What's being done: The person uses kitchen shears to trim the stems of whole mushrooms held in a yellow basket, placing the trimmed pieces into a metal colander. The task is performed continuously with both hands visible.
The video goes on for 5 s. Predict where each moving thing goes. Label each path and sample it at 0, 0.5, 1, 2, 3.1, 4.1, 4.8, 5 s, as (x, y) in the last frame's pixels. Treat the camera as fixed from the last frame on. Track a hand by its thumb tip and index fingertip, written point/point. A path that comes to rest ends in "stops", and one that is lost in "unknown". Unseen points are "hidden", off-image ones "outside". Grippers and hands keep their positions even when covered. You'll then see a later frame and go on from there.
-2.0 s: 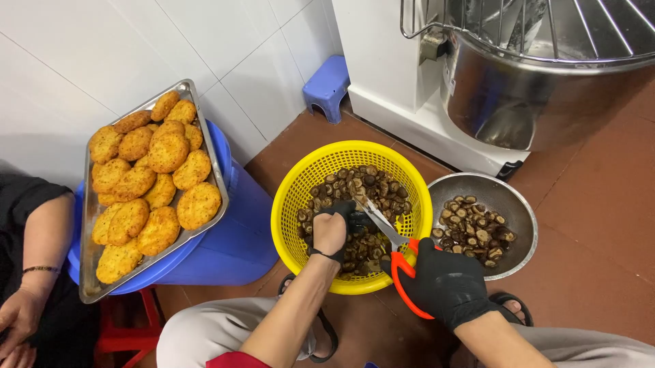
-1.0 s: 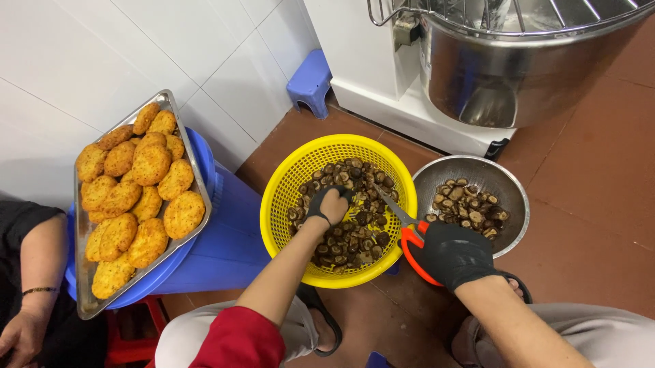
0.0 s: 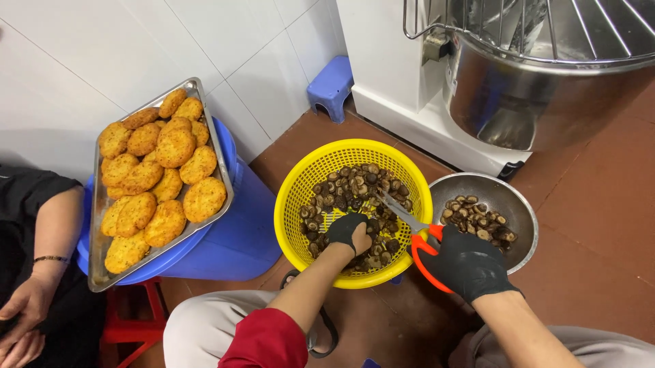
orange-handled kitchen shears: (419, 229) (401, 238) (394, 237) (388, 239) (388, 246) (425, 228) (387, 238) (389, 235)
brown mushroom: hidden (351, 200) (350, 206) (334, 202) (340, 209) hidden hidden hidden
left hand: (364, 234)/(357, 240) (346, 206)/(355, 214) (349, 198)/(357, 194) (332, 189)/(339, 178) (341, 197)/(348, 185) (369, 226)/(365, 233) (343, 207)/(348, 207) (346, 209)/(354, 206)
right hand: (410, 240)/(439, 241) (397, 252)/(417, 251) (394, 257)/(418, 247) (389, 259)/(409, 247) (379, 270)/(414, 269) (415, 246)/(444, 250) (381, 257)/(411, 245) (387, 255)/(412, 238)

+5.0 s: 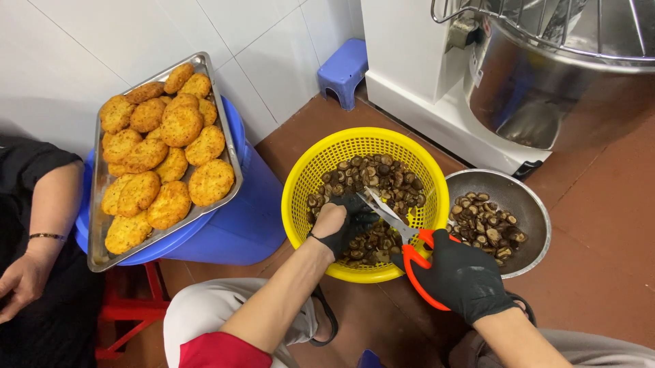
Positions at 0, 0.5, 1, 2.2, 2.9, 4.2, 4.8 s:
orange-handled kitchen shears: (407, 234) (408, 234) (430, 244) (432, 235) (415, 234) (455, 214) (467, 206)
left hand: (362, 203)/(371, 201) (363, 202)/(373, 200) (419, 176)/(426, 171) (349, 247)/(339, 253) (357, 196)/(362, 199) (406, 197)/(403, 174) (405, 245)/(399, 248)
right hand: (405, 255)/(431, 238) (404, 255)/(436, 253) (425, 254)/(443, 264) (430, 249)/(460, 257) (406, 257)/(435, 246) (441, 224)/(465, 236) (451, 219)/(470, 236)

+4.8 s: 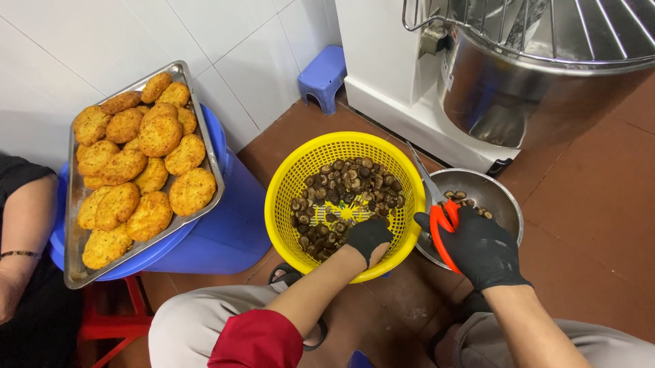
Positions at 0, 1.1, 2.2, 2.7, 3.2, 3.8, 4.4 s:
orange-handled kitchen shears: (438, 199) (384, 232) (382, 240) (381, 237) (397, 229) (412, 228) (390, 234)
left hand: (386, 241)/(380, 244) (324, 188)/(327, 182) (330, 198)/(333, 194) (328, 204)/(330, 200) (329, 196)/(332, 193) (339, 204)/(339, 212) (334, 206)/(334, 201)
right hand: (424, 212)/(443, 227) (380, 251)/(401, 237) (381, 260)/(403, 249) (379, 259)/(399, 241) (391, 249)/(421, 247) (406, 243)/(437, 249) (386, 250)/(406, 244)

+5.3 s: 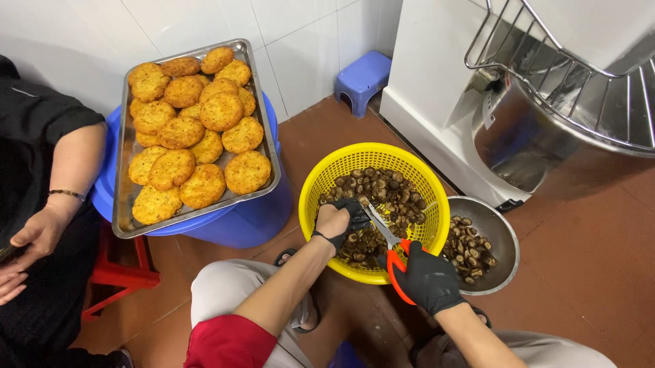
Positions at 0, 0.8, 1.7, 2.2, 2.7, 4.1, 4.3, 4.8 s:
orange-handled kitchen shears: (393, 242) (410, 250) (422, 264) (437, 235) (463, 216) (426, 254) (432, 264) (436, 261)
yellow plastic basket of mushrooms: (374, 213) (374, 213) (374, 213) (367, 225) (382, 218) stops
left hand: (355, 206)/(359, 203) (385, 199)/(382, 199) (337, 247)/(329, 245) (352, 209)/(348, 204) (362, 195)/(356, 192) (370, 217)/(367, 220) (382, 211)/(377, 208) (380, 208)/(372, 214)
right hand: (388, 257)/(412, 260) (395, 265)/(431, 268) (412, 278)/(431, 269) (425, 245)/(437, 255) (445, 234)/(458, 246) (413, 263)/(433, 289) (421, 271)/(440, 274) (431, 269)/(449, 275)

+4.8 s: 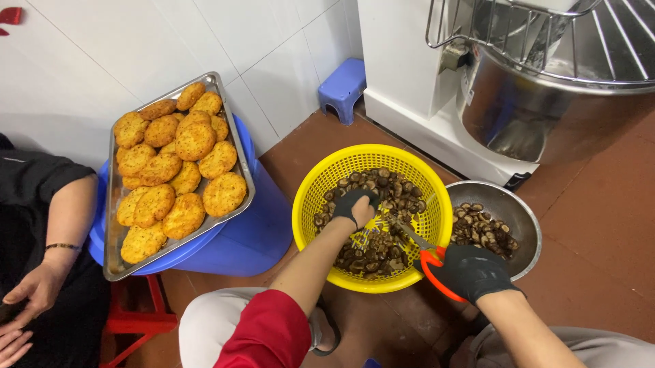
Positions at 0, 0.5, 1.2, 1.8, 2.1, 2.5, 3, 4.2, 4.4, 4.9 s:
orange-handled kitchen shears: (426, 247) (425, 247) (407, 232) (412, 234) (409, 237) (430, 250) (441, 248) (406, 235) (410, 237) (412, 241)
brown mushroom: hidden hidden (359, 188) (372, 195) (373, 203) hidden hidden hidden hidden hidden
left hand: (369, 206)/(363, 213) (367, 215)/(364, 220) (356, 194)/(358, 184) (365, 201)/(368, 192) (350, 212)/(348, 211) (426, 177)/(421, 174) (351, 213)/(349, 219) (354, 201)/(361, 195) (361, 196)/(366, 189) (358, 200)/(366, 202)
right hand: (419, 257)/(445, 261) (419, 254)/(438, 259) (404, 248)/(429, 239) (412, 249)/(431, 241) (409, 253)/(427, 242) (422, 264)/(446, 251) (436, 255)/(449, 250) (407, 254)/(425, 237) (411, 256)/(431, 240) (412, 260)/(435, 250)

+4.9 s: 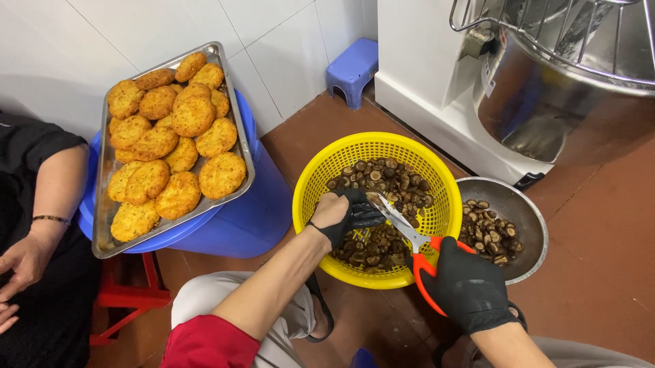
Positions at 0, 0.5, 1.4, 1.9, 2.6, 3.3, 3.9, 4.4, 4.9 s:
orange-handled kitchen shears: (419, 241) (413, 240) (410, 249) (428, 243) (494, 210) (422, 234) (387, 233) (399, 229) (393, 233)
left hand: (365, 195)/(374, 197) (365, 201)/(371, 206) (365, 198)/(371, 211) (355, 198)/(357, 206) (361, 204)/(360, 186) (361, 195)/(354, 200) (333, 194)/(344, 199) (333, 186)/(346, 189) (345, 191)/(356, 197)
right hand: (418, 262)/(443, 253) (408, 258)/(437, 258) (401, 263)/(433, 275) (417, 258)/(448, 277) (483, 225)/(497, 242) (410, 252)/(441, 262) (375, 253)/(409, 258) (395, 253)/(420, 239) (389, 254)/(410, 243)

